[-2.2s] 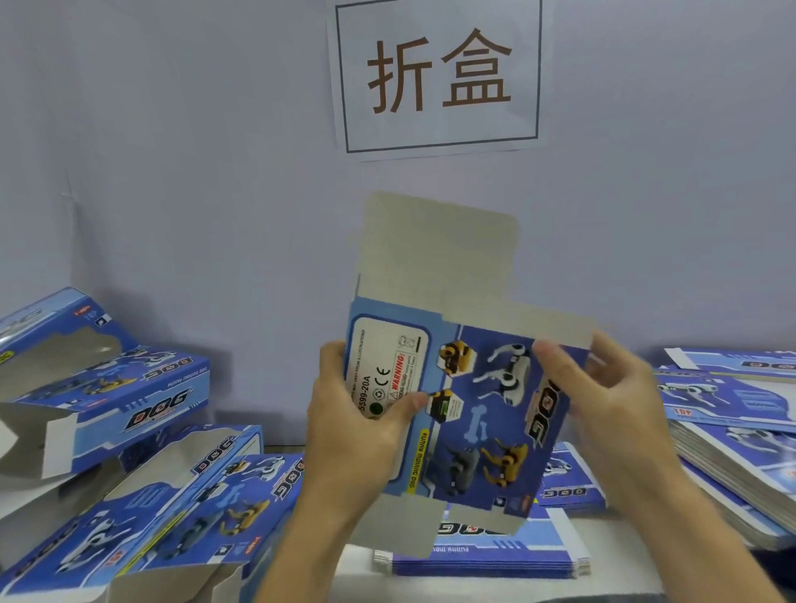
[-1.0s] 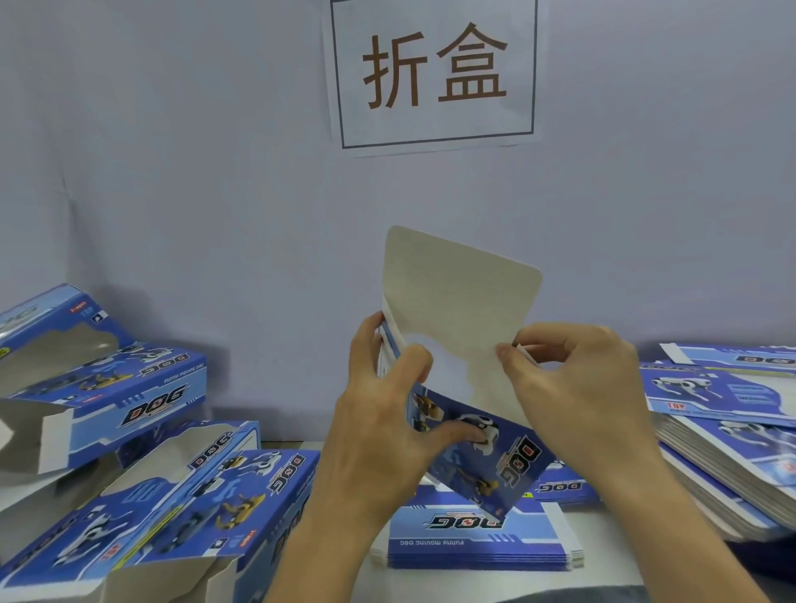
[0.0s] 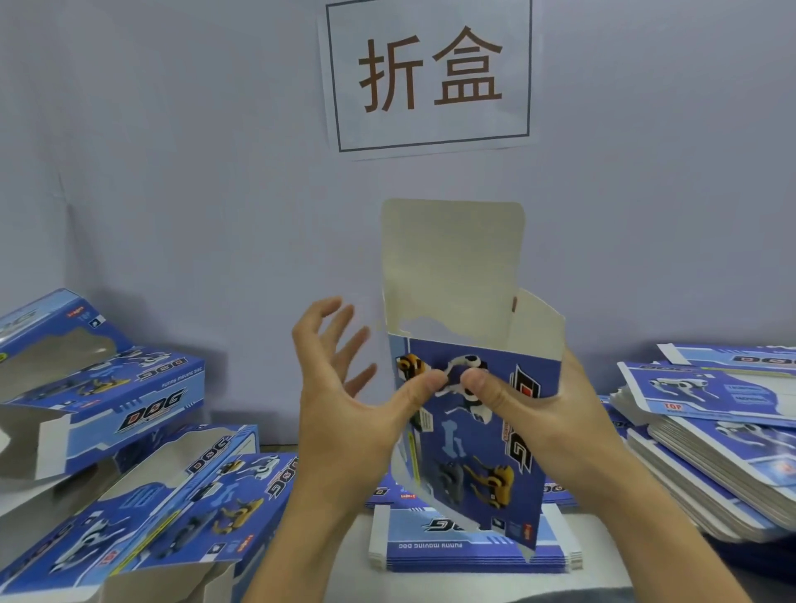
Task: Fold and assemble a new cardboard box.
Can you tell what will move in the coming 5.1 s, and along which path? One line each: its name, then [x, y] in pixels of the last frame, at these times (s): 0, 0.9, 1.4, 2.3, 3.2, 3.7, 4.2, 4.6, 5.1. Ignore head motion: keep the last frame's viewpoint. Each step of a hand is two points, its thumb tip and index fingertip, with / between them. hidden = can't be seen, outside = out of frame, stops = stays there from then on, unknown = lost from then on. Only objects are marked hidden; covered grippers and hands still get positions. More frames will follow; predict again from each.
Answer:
blue DOG toy cardboard box: [473, 416] [458, 431] [443, 438] [446, 450] [424, 452] [523, 472] [498, 536] [493, 537] [479, 512]
left hand: [452, 379]/[355, 292] [457, 380]/[387, 309] [429, 329]/[380, 275] [370, 344]/[383, 315] [303, 317]/[335, 285] [355, 334]/[370, 331] [424, 426]/[425, 393] [406, 416]/[409, 396] [351, 388]/[345, 364]
right hand: [475, 383]/[480, 317] [470, 357]/[529, 270] [450, 358]/[522, 276] [484, 334]/[471, 317] [459, 344]/[453, 294] [536, 332]/[529, 378] [459, 395]/[450, 402] [461, 407]/[443, 387] [493, 338]/[457, 332]

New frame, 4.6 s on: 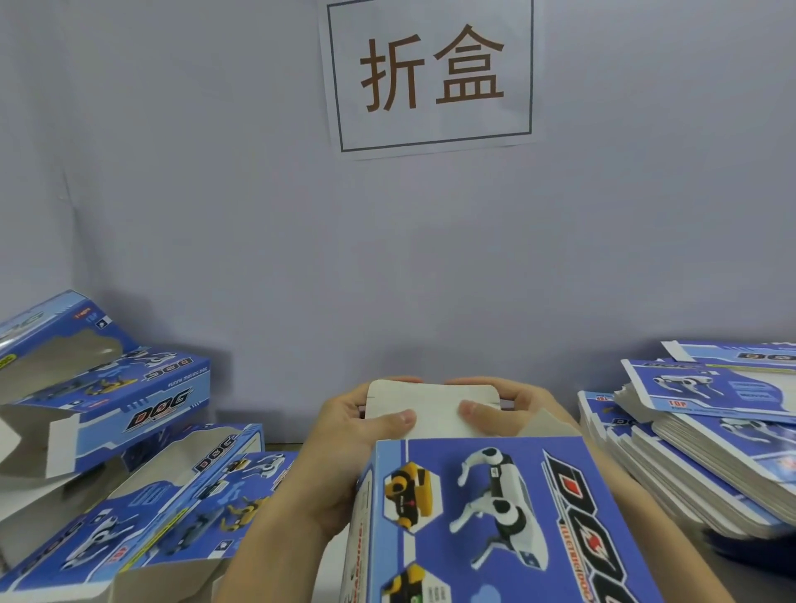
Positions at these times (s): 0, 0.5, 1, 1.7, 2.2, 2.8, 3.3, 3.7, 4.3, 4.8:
blue DOG toy cardboard box: [498, 535] [483, 509] [464, 457] [444, 423] [436, 449] [427, 451] [422, 452] stops
left hand: [410, 415]/[413, 394] [355, 387]/[349, 363] [368, 309]/[371, 307] [446, 348]/[401, 301] [366, 330]/[359, 297] [381, 307]/[383, 329] [391, 312]/[372, 323] [388, 316]/[375, 323] [391, 316]/[372, 326] [395, 335]/[380, 338]
right hand: [465, 405]/[447, 385] [496, 336]/[461, 330] [506, 346]/[488, 306] [487, 310]/[478, 302] [478, 329]/[480, 299] [456, 330]/[434, 338] [468, 331]/[451, 329] [473, 334]/[448, 333] [475, 336]/[450, 335] [470, 348]/[454, 335]

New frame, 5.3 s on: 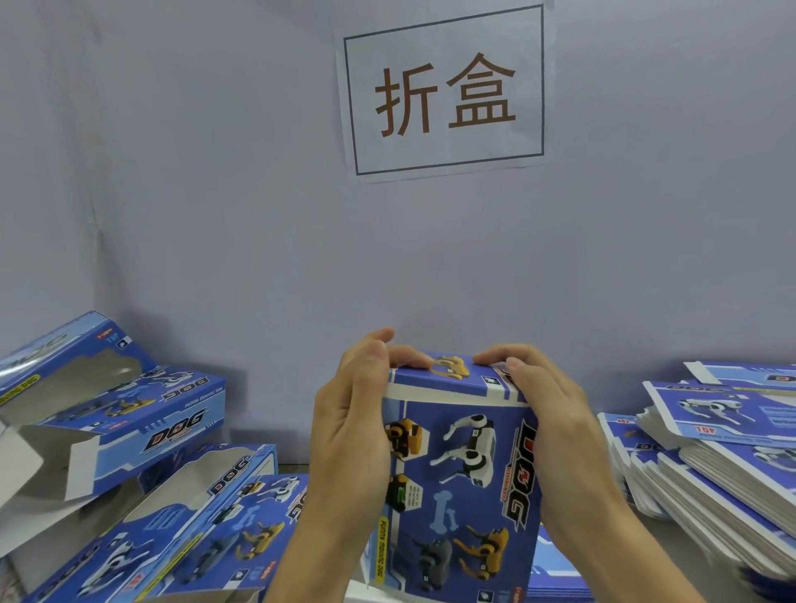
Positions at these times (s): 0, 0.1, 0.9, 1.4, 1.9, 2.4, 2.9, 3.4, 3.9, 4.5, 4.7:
blue DOG toy cardboard box: [455, 487] [457, 488] [472, 488] [473, 488] [474, 483] [459, 484] [379, 369] [451, 335] [431, 505] [446, 535] [450, 537]
left hand: [374, 347]/[428, 368] [383, 340]/[427, 368] [410, 354]/[440, 356] [430, 351]/[440, 349] [471, 393]/[455, 377] [461, 385]/[433, 372] [316, 350]/[277, 339] [391, 378]/[399, 385] [377, 388]/[364, 351] [376, 396]/[409, 436] [392, 416]/[392, 396]
right hand: [507, 361]/[477, 370] [499, 356]/[477, 372] [519, 366]/[492, 357] [526, 357]/[494, 363] [522, 350]/[497, 355] [505, 380]/[485, 349] [561, 360]/[535, 360] [500, 364]/[548, 330] [451, 465]/[457, 370] [465, 407]/[446, 415] [475, 431]/[459, 430]

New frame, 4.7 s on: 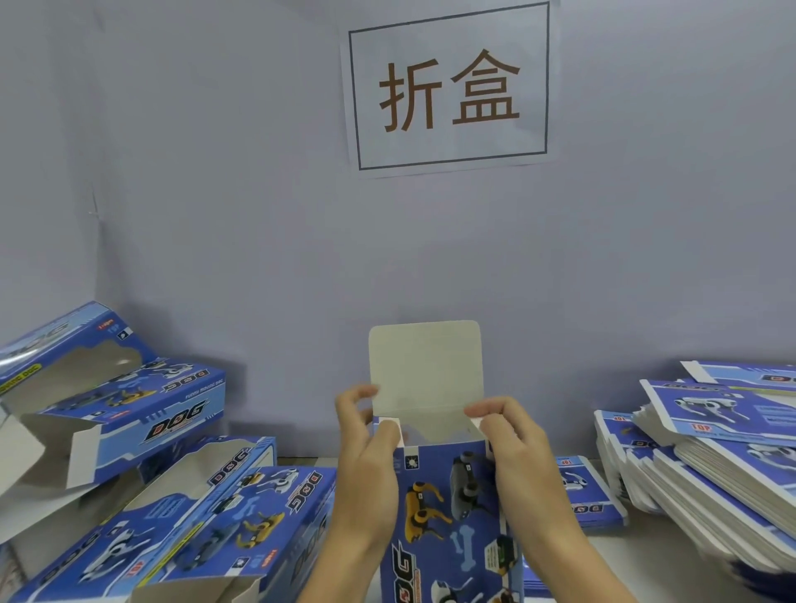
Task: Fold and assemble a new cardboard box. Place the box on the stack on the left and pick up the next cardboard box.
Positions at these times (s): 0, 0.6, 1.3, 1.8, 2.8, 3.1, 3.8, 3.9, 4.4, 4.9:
blue DOG toy cardboard box: [448, 528] [449, 522] [444, 517] [462, 471] outside hidden hidden hidden hidden hidden
blue DOG toy cardboard box: [570, 491] [570, 491] [570, 491] [570, 491] [570, 491] [570, 491] [457, 439] [468, 397] [449, 424] [454, 423]
left hand: [392, 409]/[393, 389] [394, 398]/[399, 415] [418, 435]/[402, 406] [449, 449]/[394, 398] [248, 350]/[264, 339] [438, 501]/[425, 451] [393, 448]/[363, 390] [374, 429]/[344, 383] [393, 388]/[376, 376] [466, 431]/[385, 361]
right hand: [474, 425]/[458, 424] [506, 402]/[466, 407] [472, 427]/[462, 399] [500, 413]/[528, 372] [514, 451]/[509, 429] [440, 564]/[441, 494] [491, 445]/[474, 440] [520, 407]/[503, 417] [528, 379]/[508, 364] [498, 394]/[516, 353]

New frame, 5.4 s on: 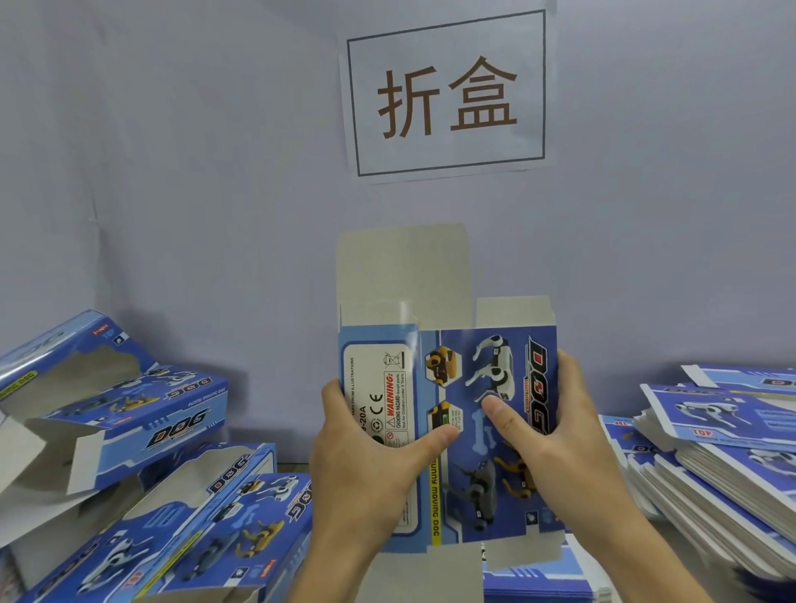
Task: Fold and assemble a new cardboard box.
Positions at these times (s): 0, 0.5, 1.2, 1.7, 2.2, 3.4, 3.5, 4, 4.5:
blue DOG toy cardboard box: [448, 433] [445, 435] [453, 442] [474, 453] [442, 479] [441, 489] [437, 485] [436, 485] [434, 490]
left hand: [461, 433]/[372, 384] [408, 402]/[380, 394] [495, 431]/[402, 358] [453, 444]/[437, 383] [444, 383]/[397, 331] [378, 381]/[383, 362] [376, 396]/[392, 364] [413, 399]/[398, 360] [399, 369]/[383, 363]
right hand: [491, 400]/[514, 362] [502, 385]/[502, 364] [499, 392]/[504, 356] [528, 390]/[544, 310] [468, 403]/[484, 316] [479, 367]/[461, 375] [472, 390]/[449, 370] [459, 388]/[460, 364] [466, 363]/[462, 364]

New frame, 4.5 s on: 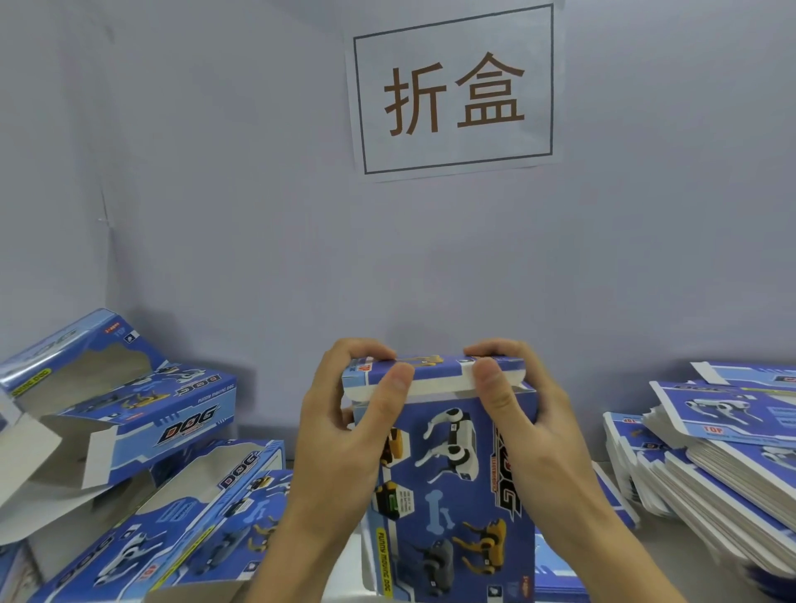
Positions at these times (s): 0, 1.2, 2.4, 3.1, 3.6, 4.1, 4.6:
blue DOG toy cardboard box: [445, 485] [465, 483] [453, 483] [449, 482] [448, 478] [421, 412] [401, 333]
left hand: [410, 365]/[394, 359] [404, 364]/[442, 366] [453, 395]/[442, 377] [441, 395]/[445, 390] [445, 409]/[445, 383] [394, 369]/[333, 332] [332, 357]/[338, 380]
right hand: [477, 358]/[472, 360] [517, 385]/[490, 367] [503, 358]/[481, 352] [477, 397]/[470, 391] [483, 399]/[475, 394] [491, 358]/[504, 326] [473, 373]/[469, 368]

